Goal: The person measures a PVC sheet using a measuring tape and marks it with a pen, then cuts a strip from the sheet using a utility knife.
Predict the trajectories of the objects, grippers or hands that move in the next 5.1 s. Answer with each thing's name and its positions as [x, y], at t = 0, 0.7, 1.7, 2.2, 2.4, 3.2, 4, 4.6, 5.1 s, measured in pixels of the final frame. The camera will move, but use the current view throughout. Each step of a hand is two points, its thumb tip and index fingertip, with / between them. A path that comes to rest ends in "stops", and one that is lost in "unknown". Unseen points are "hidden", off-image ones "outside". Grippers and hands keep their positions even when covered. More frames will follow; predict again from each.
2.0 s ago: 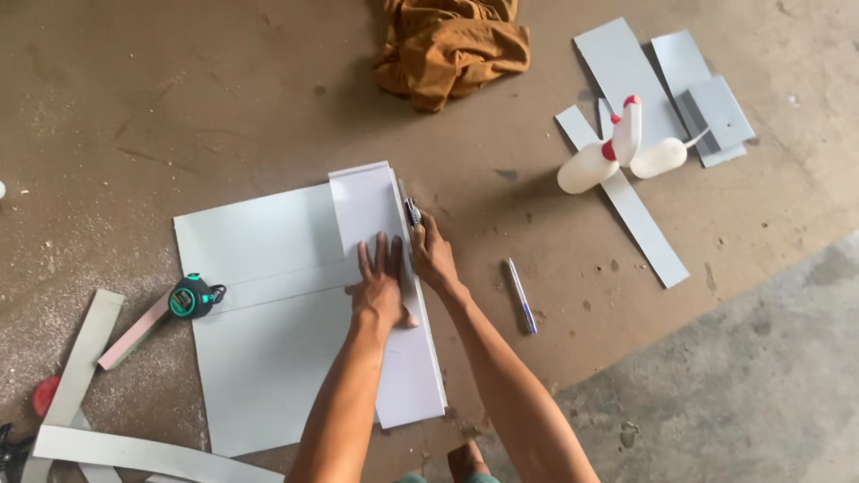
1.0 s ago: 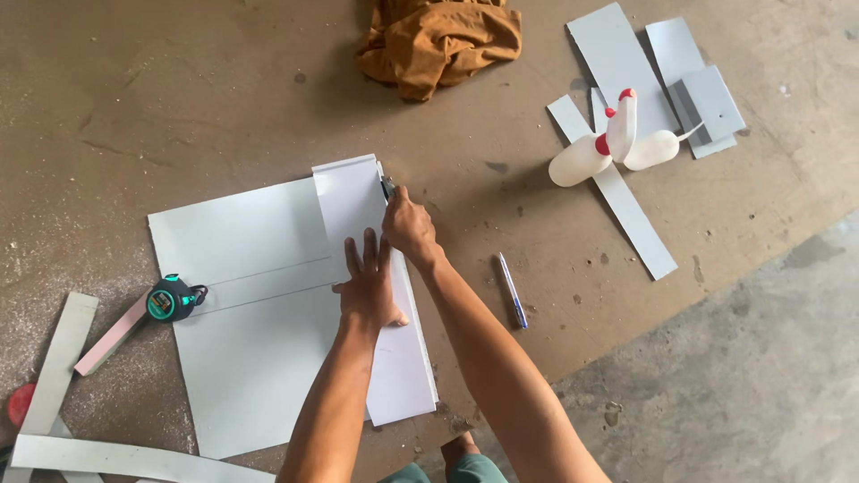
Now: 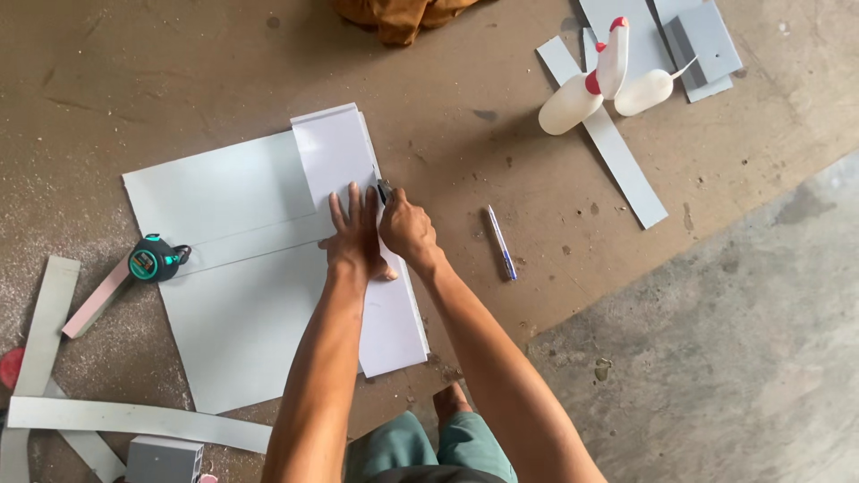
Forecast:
utility knife: [385, 193] [403, 257] [430, 346] [437, 381] [437, 382] [415, 211] [377, 147] [373, 144] [377, 162]
left hand: [397, 277]/[372, 192] [374, 262]/[370, 191] [394, 274]/[367, 188] [395, 274]/[365, 187] [393, 274]/[365, 186] [381, 265]/[364, 191] [398, 279]/[365, 193] stops
right hand: [390, 203]/[391, 201] [408, 271]/[410, 264] [437, 363]/[437, 354] [445, 397]/[445, 397] [442, 402]/[444, 397] [418, 222]/[415, 211] [381, 157]/[379, 148] [377, 155]/[378, 150] [382, 172]/[383, 172]

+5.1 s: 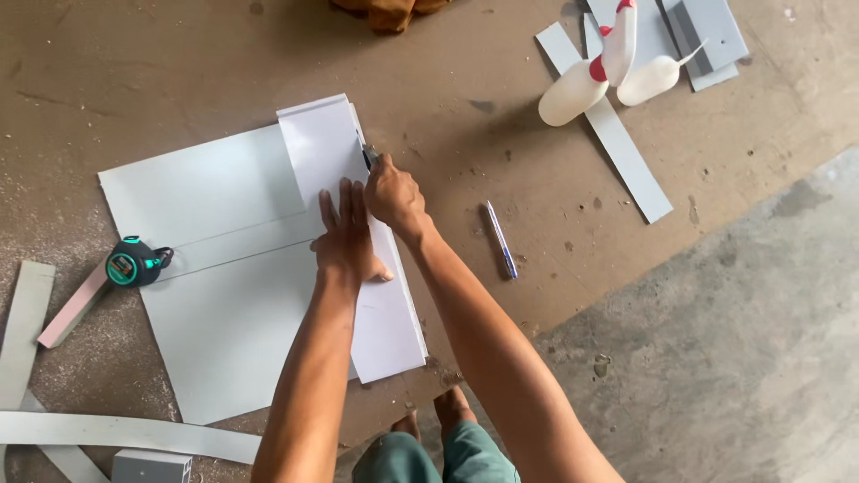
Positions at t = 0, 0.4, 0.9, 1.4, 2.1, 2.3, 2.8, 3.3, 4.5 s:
utility knife: [370, 158] [381, 201] [399, 261] [418, 325] [437, 380] [438, 389] [446, 400] [401, 170] [373, 149]
left hand: [395, 280]/[359, 189] [377, 274]/[359, 187] [369, 261]/[357, 184] [388, 273]/[355, 184] [391, 277]/[354, 183] [389, 274]/[354, 182] [387, 278]/[355, 188] [387, 278]/[362, 190] [397, 280]/[362, 188]
right hand: [376, 169]/[378, 168] [386, 215]/[389, 211] [405, 275]/[406, 270] [427, 342]/[428, 335] [443, 400]/[446, 398] [445, 408]/[446, 391] [455, 414]/[450, 403] [404, 184]/[402, 174] [383, 156]/[382, 157]

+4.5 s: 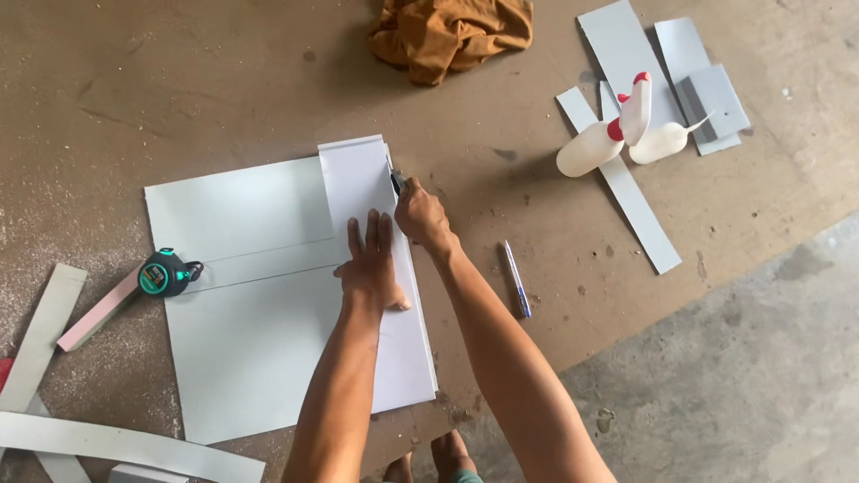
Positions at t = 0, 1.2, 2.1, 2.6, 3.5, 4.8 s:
utility knife: [397, 184] [427, 336] [444, 415] [448, 425] [496, 305] [505, 347]
white PVC plank: [378, 271] [372, 267] [373, 264] [373, 262] [385, 274] [461, 230]
left hand: [411, 308]/[385, 218] [403, 305]/[383, 220] [406, 307]/[383, 221] [404, 306]/[381, 218] [430, 334]/[367, 289] [281, 396]/[262, 401]
right hand: [406, 191]/[404, 192] [434, 359]/[435, 350] [445, 444]/[451, 423] [440, 454]/[453, 440] [471, 312]/[486, 289] [400, 325]/[420, 279]

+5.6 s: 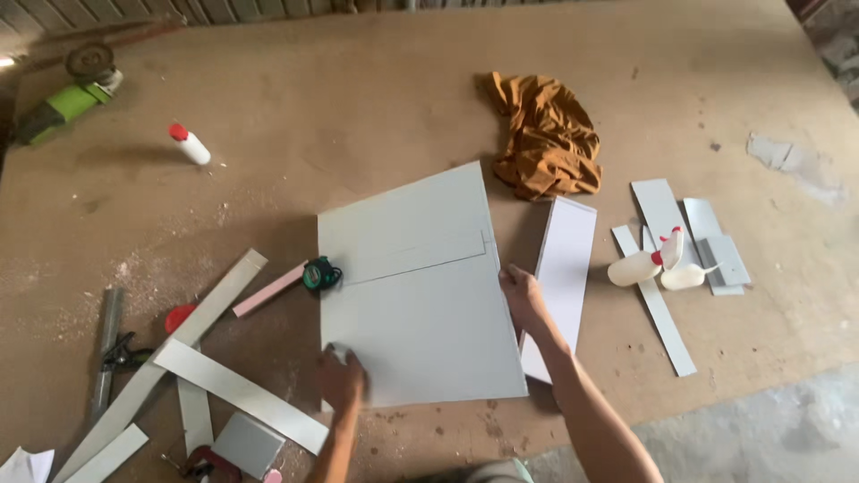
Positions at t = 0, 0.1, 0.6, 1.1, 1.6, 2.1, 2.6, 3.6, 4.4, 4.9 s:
large grey PVC sheet: [416, 295] [416, 281] [402, 253] [424, 200] [432, 198] [440, 196] [444, 194] [453, 193] [449, 283] [400, 310]
left hand: [351, 352]/[333, 347] [365, 348]/[347, 340] [382, 193]/[382, 170] [320, 166]/[312, 167] [311, 160]/[312, 157] [314, 161]/[315, 163] [340, 162]/[332, 161] [378, 417]/[342, 396] [403, 402]/[383, 407] [365, 423]/[363, 427]
right hand: [500, 274]/[500, 272] [493, 252]/[490, 249] [423, 192]/[423, 186] [458, 156]/[461, 150] [327, 163]/[336, 162] [329, 162]/[339, 163] [348, 154]/[357, 157] [510, 134]/[528, 141] [555, 258]/[551, 260] [499, 332]/[495, 324]

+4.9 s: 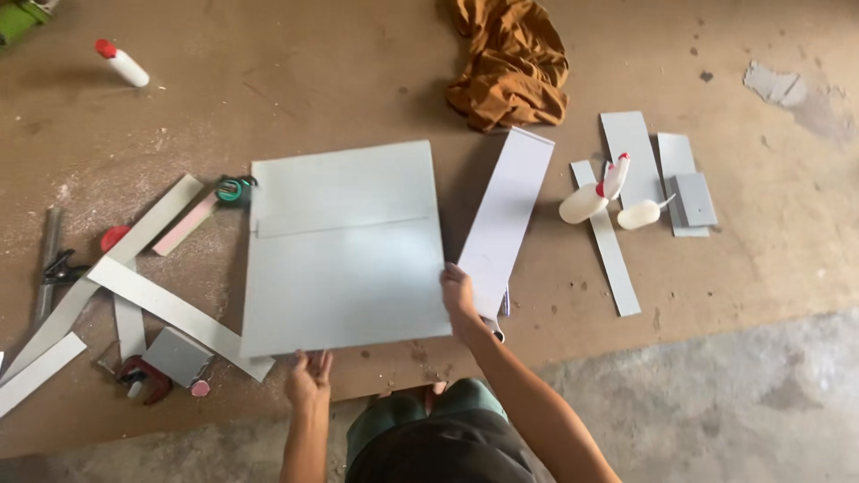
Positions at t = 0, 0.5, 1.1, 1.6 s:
white PVC plank: [506, 223] [505, 223] [413, 234] [413, 239]
left hand: [296, 351]/[296, 355] [343, 340]/[341, 350] [361, 293]/[355, 285] [395, 261]/[382, 251]
right hand: [440, 272]/[439, 264] [495, 265]/[516, 271] [433, 279]/[444, 268] [428, 327]/[444, 319]

